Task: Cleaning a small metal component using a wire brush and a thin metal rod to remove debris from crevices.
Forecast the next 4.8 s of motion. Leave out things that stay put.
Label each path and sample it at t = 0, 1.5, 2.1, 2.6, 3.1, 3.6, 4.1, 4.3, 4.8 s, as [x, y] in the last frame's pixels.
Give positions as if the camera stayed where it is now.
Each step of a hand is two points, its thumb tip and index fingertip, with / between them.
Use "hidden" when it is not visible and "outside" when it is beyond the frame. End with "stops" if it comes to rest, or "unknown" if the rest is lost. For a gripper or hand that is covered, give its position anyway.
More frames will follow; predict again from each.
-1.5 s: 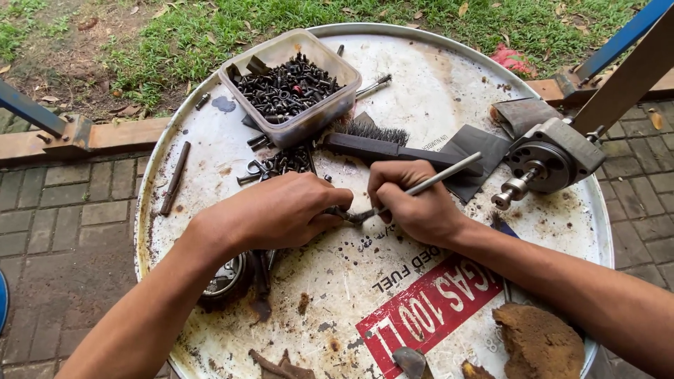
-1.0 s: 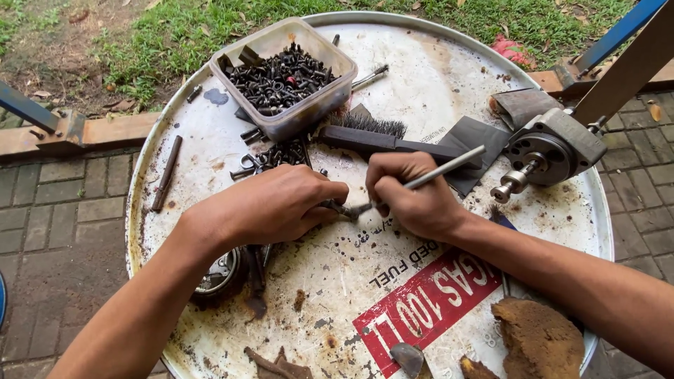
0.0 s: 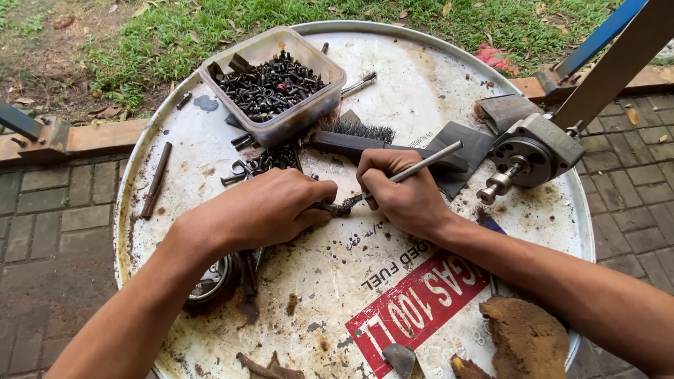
thin metal rod with wire bristle tip: [405, 174] [412, 150] [384, 168] [386, 170] [385, 173] [396, 148] [395, 152] [385, 171] [383, 162]
right hand: [364, 176]/[357, 195] [378, 148]/[361, 183] [351, 181]/[352, 195] [349, 190]/[353, 204] [347, 190]/[349, 203] [359, 160]/[357, 181] [358, 164]/[355, 183] [347, 184]/[346, 199] [349, 173]/[350, 192]

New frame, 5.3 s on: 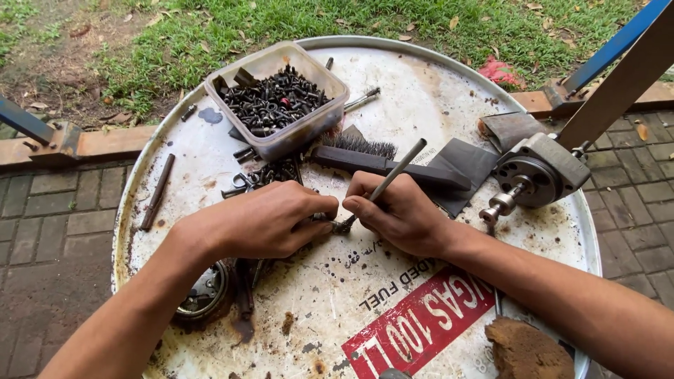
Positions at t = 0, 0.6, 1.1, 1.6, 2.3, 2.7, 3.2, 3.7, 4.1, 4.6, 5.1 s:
thin metal rod with wire bristle tip: [383, 185] [385, 188] [386, 192] [390, 182] [391, 183] [389, 199] [401, 182] [385, 207] [384, 190] [380, 187] [379, 180]
right hand: [348, 193]/[349, 212] [348, 192]/[351, 212] [344, 205]/[347, 221] [347, 190]/[348, 204] [346, 185]/[355, 214] [354, 193]/[342, 195] [360, 194]/[354, 216] [343, 219]/[343, 236] [343, 213]/[350, 219] [342, 204]/[350, 218] [345, 197]/[353, 213]

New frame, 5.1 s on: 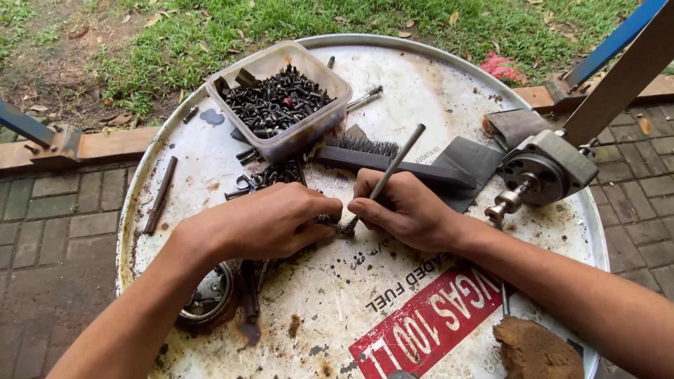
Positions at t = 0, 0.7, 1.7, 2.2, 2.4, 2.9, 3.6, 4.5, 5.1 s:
left hand: [329, 233]/[342, 225] [329, 234]/[342, 225] [332, 233]/[346, 222] [332, 233]/[347, 222] [330, 233]/[345, 221] [329, 227]/[342, 206] [333, 227]/[340, 222] stops

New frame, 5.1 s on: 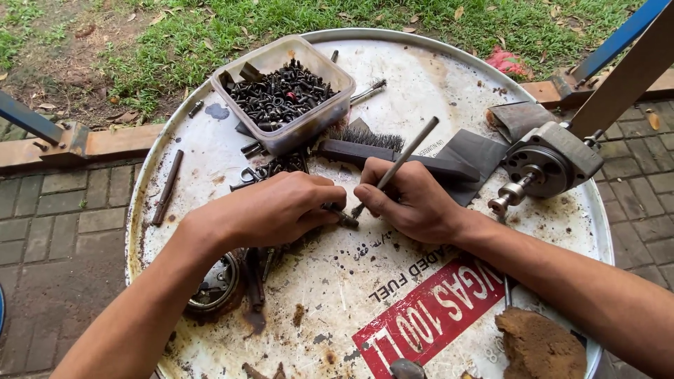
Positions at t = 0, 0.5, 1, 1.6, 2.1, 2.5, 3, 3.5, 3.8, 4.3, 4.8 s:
thin metal rod with wire bristle tip: [395, 167] [394, 163] [388, 169] [383, 152] [378, 169] [373, 166] [378, 160] [378, 168] [374, 174] [375, 173] [385, 158]
right hand: [357, 183]/[364, 201] [359, 179]/[367, 197] [354, 185]/[365, 200] [353, 160]/[354, 183] [349, 186]/[353, 199] [351, 201]/[353, 204] [355, 182]/[354, 186] [355, 186]/[349, 199] [353, 188]/[347, 195] [349, 191]/[345, 199] [358, 178]/[352, 190]

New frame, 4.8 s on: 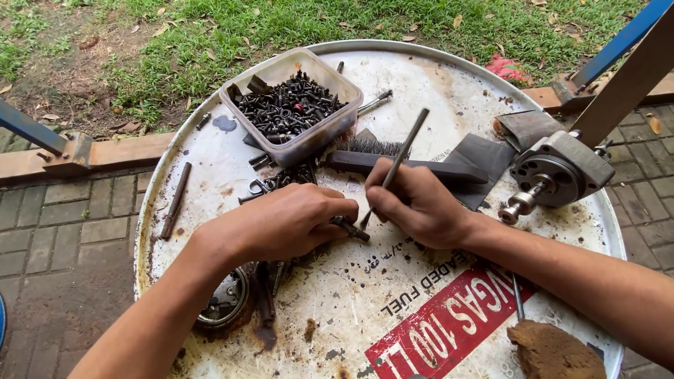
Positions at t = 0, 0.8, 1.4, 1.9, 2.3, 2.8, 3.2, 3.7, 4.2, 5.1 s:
thin metal rod with wire bristle tip: [394, 168] [391, 181] [387, 170] [385, 177] [393, 180] [389, 190] [384, 175] [384, 179] [384, 179] [383, 174]
right hand: [368, 189]/[361, 200] [366, 198]/[358, 206] [364, 188]/[358, 193] [367, 194]/[359, 200] [365, 200]/[357, 205] [360, 206]/[352, 208] [364, 191]/[359, 197] stops

